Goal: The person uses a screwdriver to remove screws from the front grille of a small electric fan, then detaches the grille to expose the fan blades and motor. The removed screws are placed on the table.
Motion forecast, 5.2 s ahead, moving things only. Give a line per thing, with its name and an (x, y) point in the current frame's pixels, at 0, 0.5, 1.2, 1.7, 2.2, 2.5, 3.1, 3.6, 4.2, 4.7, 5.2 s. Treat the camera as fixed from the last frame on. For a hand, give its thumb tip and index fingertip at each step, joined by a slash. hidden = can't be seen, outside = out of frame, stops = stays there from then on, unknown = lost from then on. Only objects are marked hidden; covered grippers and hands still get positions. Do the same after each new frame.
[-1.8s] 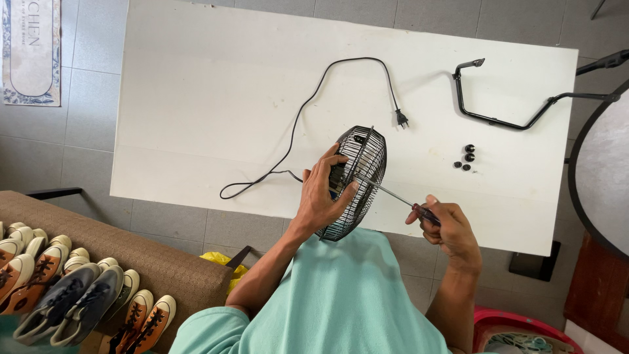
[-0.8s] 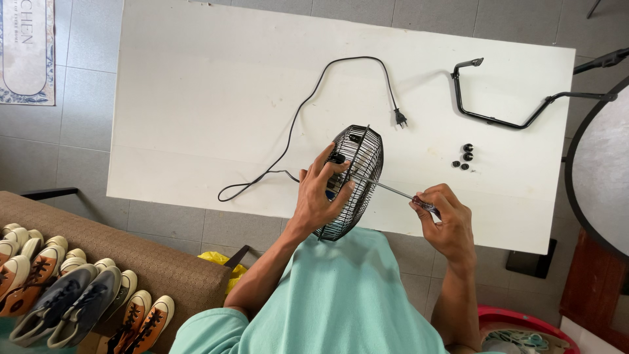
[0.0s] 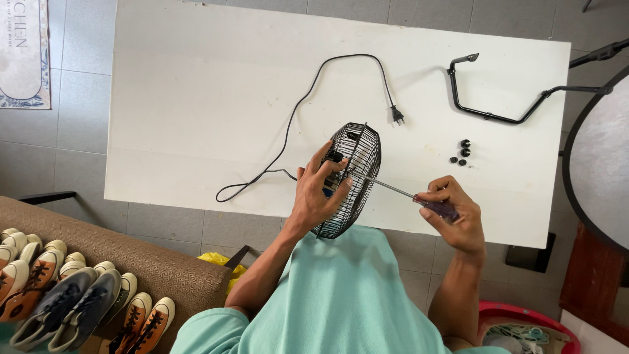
screwdriver with purple handle: (407, 195) (403, 193) (404, 194) (405, 193) (407, 192) (403, 194) (391, 202) (389, 207) (393, 197) (402, 191) (403, 188)
left hand: (348, 183)/(345, 168) (349, 183)/(345, 167) (349, 181)/(345, 165) (349, 181)/(345, 165) (350, 181)/(347, 166) (348, 182)/(345, 165) (338, 184)/(335, 169) (337, 188)/(332, 175) (345, 184)/(341, 169) (349, 186)/(344, 170) (350, 186)/(347, 169)
right hand: (420, 210)/(423, 200) (433, 182)/(422, 216) (415, 203)/(419, 204) (415, 203)/(427, 200) (449, 199)/(437, 189) (443, 190)/(423, 211) (405, 215)/(414, 214) (428, 216)/(408, 212) (414, 201)/(402, 212) (416, 202)/(412, 193) (421, 199)/(428, 188)

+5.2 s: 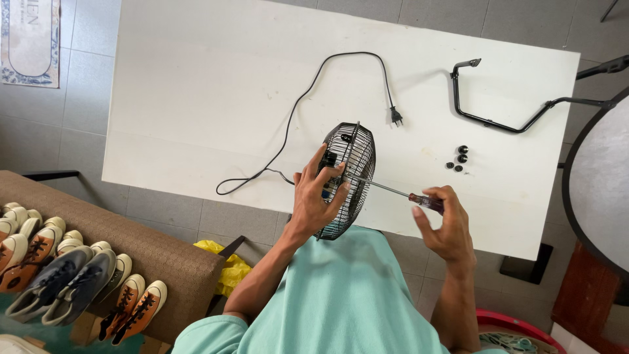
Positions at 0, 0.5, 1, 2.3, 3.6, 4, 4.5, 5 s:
left hand: (346, 187)/(343, 171) (349, 190)/(347, 171) (345, 177)/(341, 161) (347, 178)/(343, 160) (350, 175)/(346, 158) (350, 176)/(347, 159) (351, 174)/(345, 156) (347, 191)/(343, 156)
right hand: (417, 205)/(424, 194) (451, 201)/(430, 194) (431, 187)/(428, 210) (418, 204)/(433, 202) (422, 197)/(425, 197) (420, 198)/(434, 197) (425, 200)/(435, 191) (421, 193)/(423, 195)

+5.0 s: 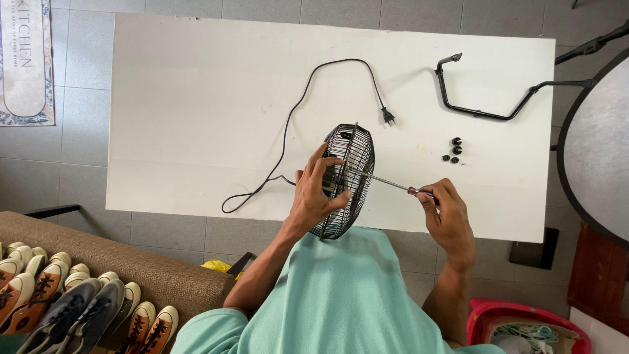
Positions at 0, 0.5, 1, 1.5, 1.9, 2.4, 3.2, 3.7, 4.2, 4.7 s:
left hand: (347, 197)/(339, 164) (343, 180)/(339, 167) (343, 177)/(338, 167) (340, 171)/(342, 160) stops
right hand: (419, 191)/(421, 194) (411, 195)/(421, 187) (410, 193)/(426, 187) (408, 192)/(409, 180) (406, 192)/(415, 186) (411, 189)/(419, 193) (403, 190)/(411, 183) (402, 204)/(404, 197) (423, 185)/(402, 212) (406, 199)/(402, 199)

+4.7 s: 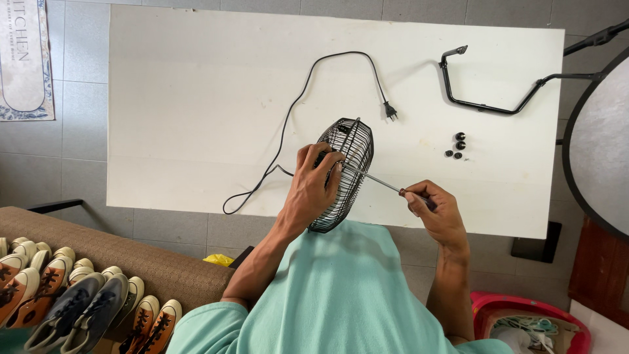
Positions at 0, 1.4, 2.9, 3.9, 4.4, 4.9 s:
screwdriver with purple handle: (393, 188) (397, 187) (395, 189) (386, 156) (379, 157) (376, 148)
right hand: (408, 195)/(404, 195) (406, 195)/(412, 195) (402, 199)/(407, 193) (386, 174)/(389, 161) (382, 174)/(387, 159) (362, 168)/(357, 162)

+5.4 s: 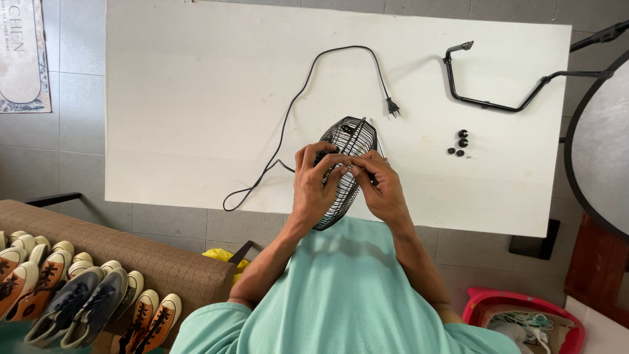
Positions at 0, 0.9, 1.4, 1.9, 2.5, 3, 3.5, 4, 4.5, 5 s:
small silver screw: (352, 165) (359, 162) (383, 166) (383, 155) (371, 164) (387, 163) (398, 159) (399, 175) (398, 173) hidden
left hand: (346, 168)/(347, 159) (348, 169)/(341, 155) (346, 168)/(338, 157) (346, 168)/(339, 157) (344, 166)/(340, 156) (344, 165)/(341, 155) (347, 164)/(342, 155) (344, 164)/(341, 155) (344, 164)/(341, 155) (344, 163)/(337, 151)
right hand: (352, 168)/(344, 159) (367, 163)/(359, 163) (389, 161)/(379, 167) (392, 151)/(383, 152) (380, 161)/(369, 137) (426, 142)/(382, 120) (401, 154)/(388, 120) (434, 148)/(396, 119) (437, 146)/(393, 118) (412, 154)/(406, 161)

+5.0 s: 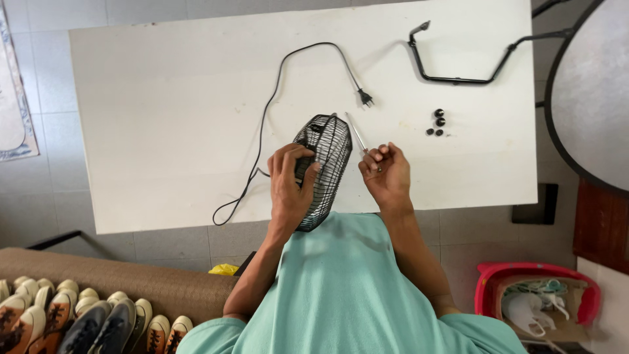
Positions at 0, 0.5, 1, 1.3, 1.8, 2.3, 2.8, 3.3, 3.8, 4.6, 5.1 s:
small black electric fan: (319, 172) (321, 171) (321, 170) (322, 171) (322, 171) (323, 170) (322, 169) (319, 170) (315, 165) (328, 149) (340, 145)
left hand: (318, 165)/(310, 154) (314, 163)/(303, 150) (313, 161)/(299, 150) (313, 161)/(301, 150) (315, 161)/(303, 151) (316, 161)/(304, 149) (316, 159)/(303, 147) (308, 154)/(301, 141) (282, 146)/(292, 135) (327, 195)/(295, 156) (333, 185)/(316, 154)
right hand: (389, 145)/(384, 153) (392, 166)/(388, 157) (434, 147)/(430, 150) (446, 145)/(447, 142) (442, 140)/(445, 138) (441, 141)/(444, 139) (418, 145)/(418, 143) (337, 182)/(347, 137) (317, 165)/(314, 143) (342, 127)/(335, 108) (384, 104)/(361, 84)

